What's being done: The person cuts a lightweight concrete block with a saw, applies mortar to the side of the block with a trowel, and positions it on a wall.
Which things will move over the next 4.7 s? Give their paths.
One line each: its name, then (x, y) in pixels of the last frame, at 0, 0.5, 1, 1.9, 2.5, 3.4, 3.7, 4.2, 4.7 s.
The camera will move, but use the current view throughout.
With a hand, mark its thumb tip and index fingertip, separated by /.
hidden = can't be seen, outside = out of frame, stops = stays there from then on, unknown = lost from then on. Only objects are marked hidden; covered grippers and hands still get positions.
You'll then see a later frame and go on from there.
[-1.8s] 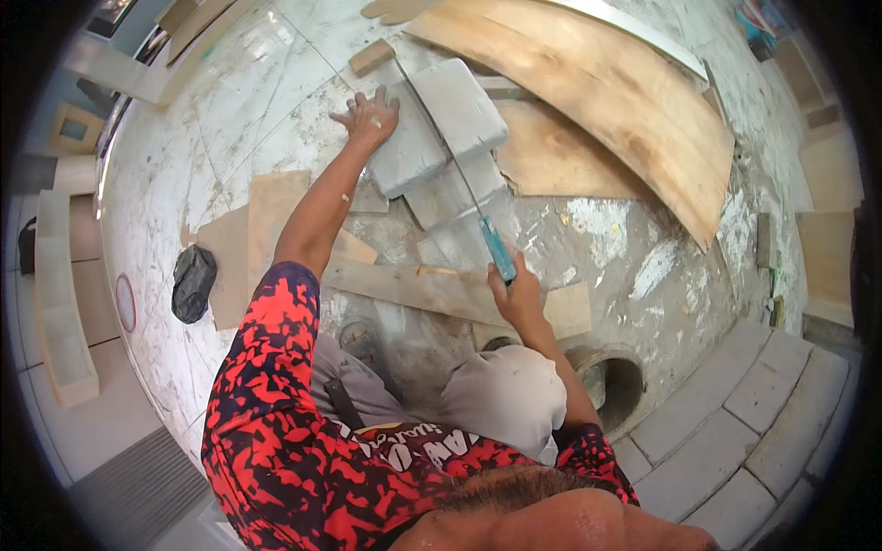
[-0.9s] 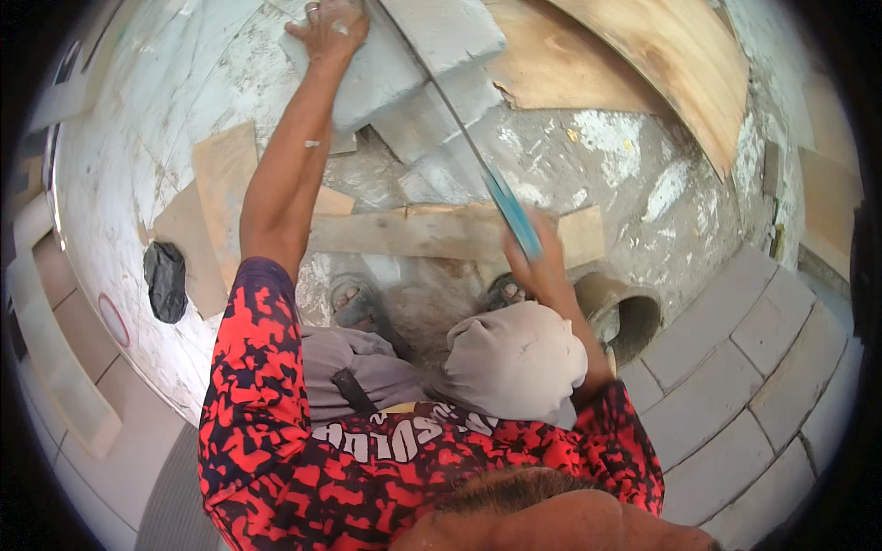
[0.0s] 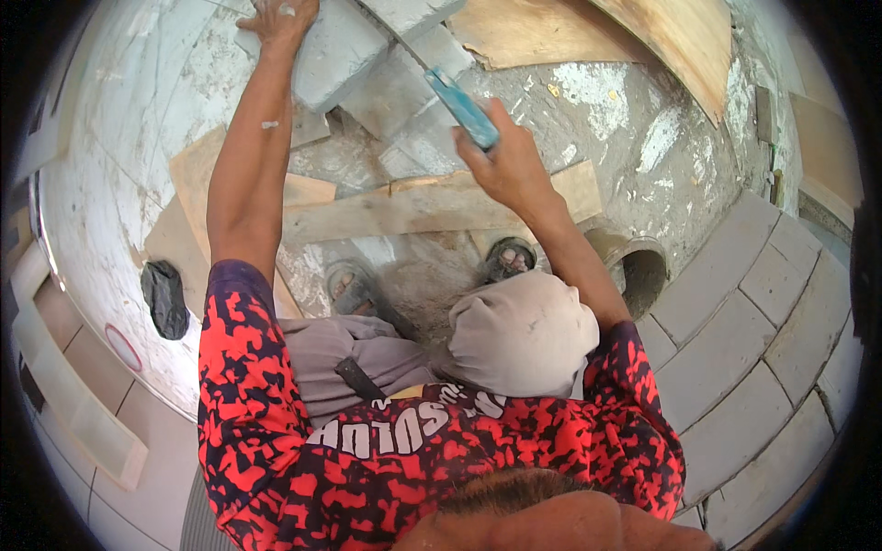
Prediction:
hand saw with teal handle: (425, 69) (468, 129) (495, 167) (474, 136) (465, 110) (490, 139) (444, 75) (495, 131) (502, 131)
right hand: (474, 151)/(475, 117) (505, 204)/(511, 174) (521, 229)/(524, 198) (510, 208)/(515, 180) (500, 177)/(502, 148) (517, 203)/(521, 173) (482, 135)/(486, 105) (533, 201)/(534, 171) (540, 202)/(546, 168)

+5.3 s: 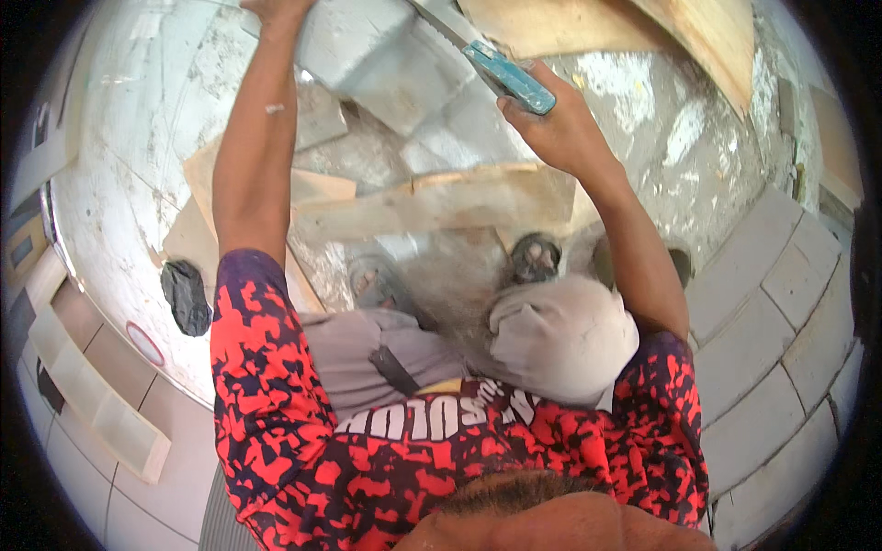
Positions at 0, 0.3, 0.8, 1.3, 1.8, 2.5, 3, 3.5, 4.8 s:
hand saw with teal handle: (463, 45) (485, 77) (473, 49) (481, 86) (528, 138) (476, 78) (525, 135) (517, 133) (579, 82)
light grey concrete block: (351, 32) (361, 34) (347, 33) (351, 36) (355, 34) (345, 38) (342, 37) (346, 35) (334, 13)
right hand: (513, 117)/(514, 83) (530, 145)/(533, 116) (524, 122)/(524, 88) (526, 157)/(526, 120) (560, 211)/(564, 172) (517, 150)/(522, 117) (554, 201)/(559, 168) (550, 197)/(551, 168) (586, 179)/(607, 142)

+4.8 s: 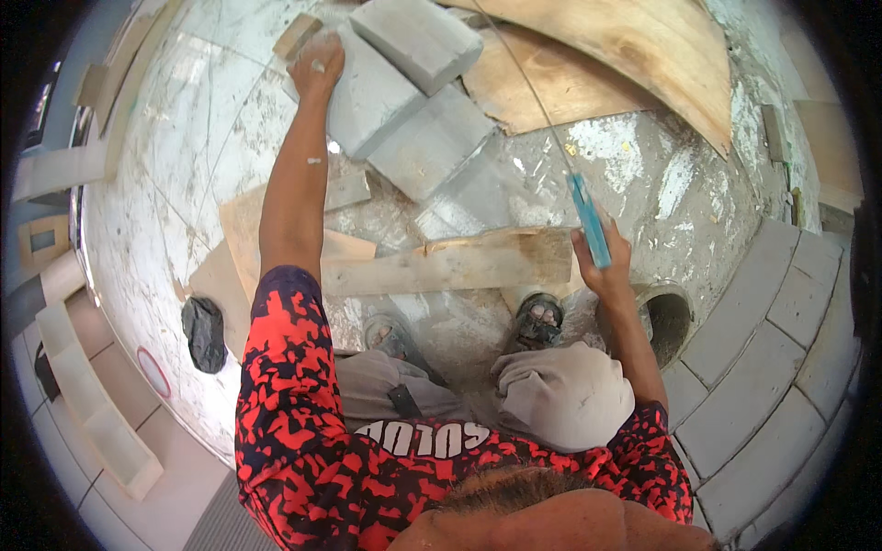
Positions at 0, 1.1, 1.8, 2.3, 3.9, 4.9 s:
hand saw with teal handle: (561, 149) (560, 121) stops
light grey concrete block: (364, 94) (373, 157) (496, 228) (486, 251) (558, 399) (558, 399)
trowel with wooden handle: hidden (656, 359) (653, 347) (646, 418) (645, 401) (672, 438)
round mortar bucket: (656, 322) (656, 322) (656, 322) (656, 322) (650, 354) (688, 446)
left hand: (336, 37)/(325, 41) (325, 110)/(330, 106) (440, 244)/(484, 193) (429, 248)/(466, 187) (676, 300)/(663, 306) (710, 402)/(711, 395)
right hand: (575, 236)/(590, 199) (600, 329)/(605, 315) (645, 385)/(664, 371) (612, 460)/(628, 456) (610, 424)/(622, 417) (630, 452)/(647, 448)

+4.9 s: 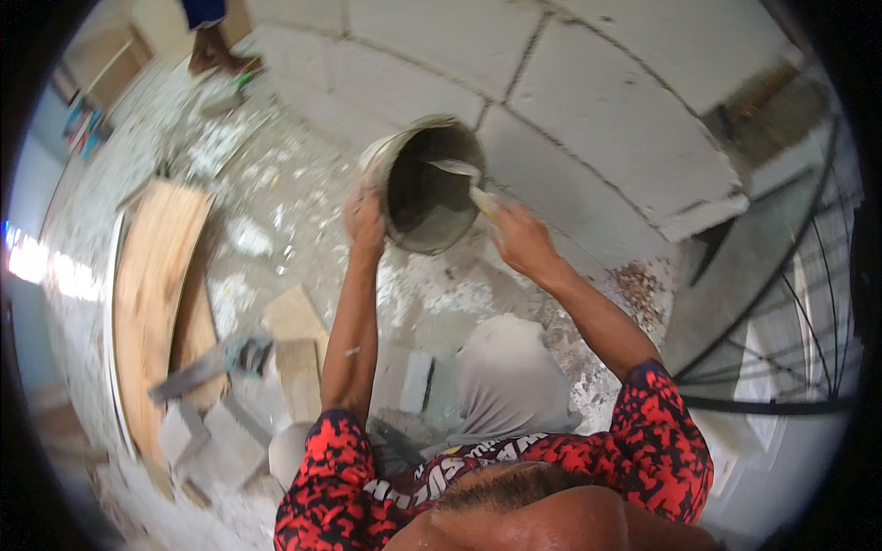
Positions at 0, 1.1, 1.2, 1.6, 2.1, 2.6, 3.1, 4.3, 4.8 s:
trowel with wooden handle: (469, 182) (792, 318) (807, 305) (764, 193) (704, 134) (800, 153) (824, 135) hidden (786, 84)
round mortar bucket: (429, 186) (802, 168) (798, 170) (785, 142) (803, 191) hidden hidden hidden hidden
left hand: (368, 177)/(380, 164) (564, 93)/(603, 138) (570, 91)/(603, 133) (374, 27)/(471, 78) (56, 156)/(177, 169) outside unknown
right hand: (500, 235)/(494, 210) (806, 414)/(766, 412) (813, 403)/(776, 400) (761, 272)/(724, 266) (638, 163)/(655, 196) (792, 183)/(749, 199) (827, 289)/(812, 226) unknown

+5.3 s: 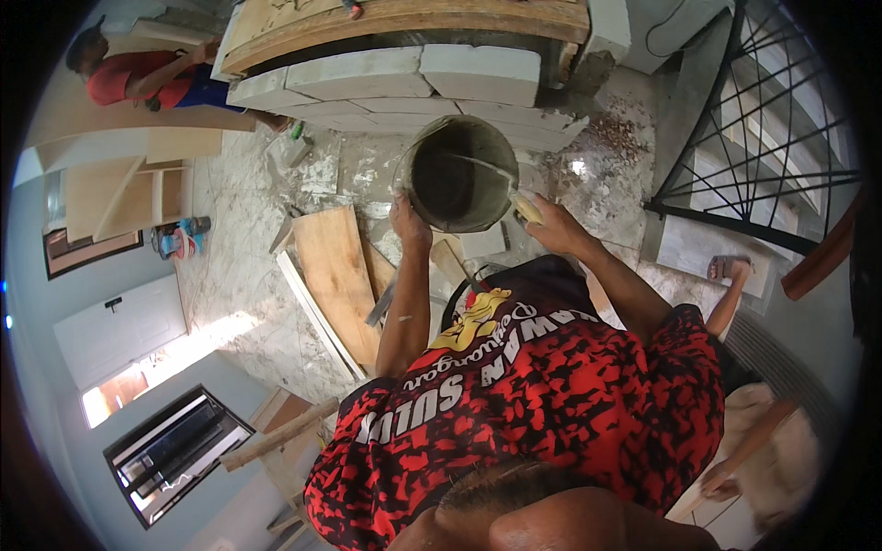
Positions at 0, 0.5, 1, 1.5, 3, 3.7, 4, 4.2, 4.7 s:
trowel with wooden handle: (502, 179) (475, 161) (480, 197) (531, 158) (533, 124) (519, 191) (524, 201) (506, 218) (427, 194)
round mortar bucket: (458, 175) (445, 161) (461, 158) (462, 170) (443, 208) (442, 220) (452, 226) (458, 231) (420, 206)
left hand: (398, 192)/(413, 185) (384, 182)/(397, 165) (417, 166)/(425, 152) (401, 191)/(416, 178) (383, 234)/(400, 218) (405, 254)/(409, 247) (426, 257)/(426, 252) (437, 257)/(436, 251) (405, 237)/(406, 232)
right hand: (528, 223)/(527, 190) (521, 203)/(500, 172) (509, 217)/(495, 201) (562, 217)/(548, 195) (499, 154)/(516, 150) (539, 228)/(546, 205) (549, 235)/(556, 219) (530, 232)/(531, 216) (450, 183)/(457, 187)

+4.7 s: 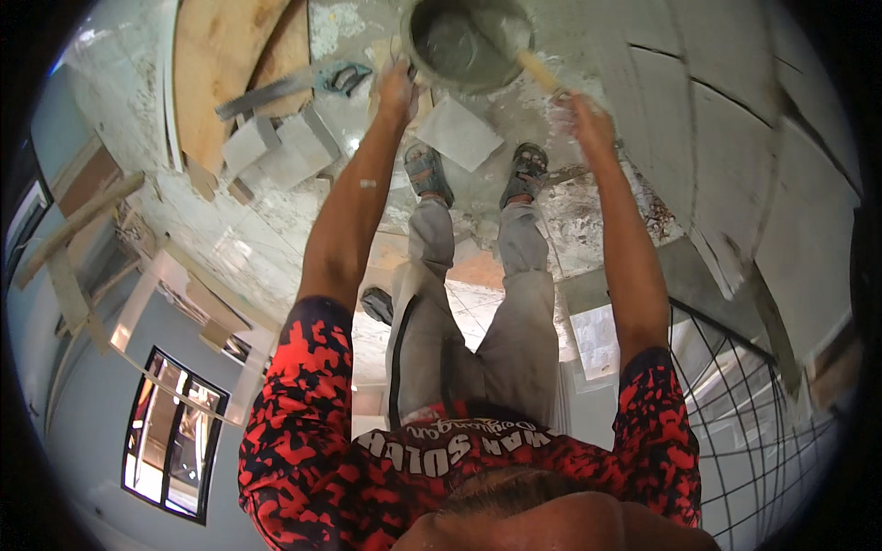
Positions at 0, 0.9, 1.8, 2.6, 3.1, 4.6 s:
light grey concrete block: (459, 134) (461, 140) (613, 328) (735, 292) (740, 265) (738, 287)
left hand: (404, 58)/(409, 49) (421, 136)/(424, 135) (593, 291)/(602, 291) (738, 274)/(740, 269) (739, 252)/(741, 245) (733, 284)/(765, 264)
right hand: (568, 95)/(557, 97) (458, 139)/(480, 108) (589, 373)/(650, 355) (718, 325)/(745, 316) (723, 295)/(740, 289) (746, 407)/(743, 400)

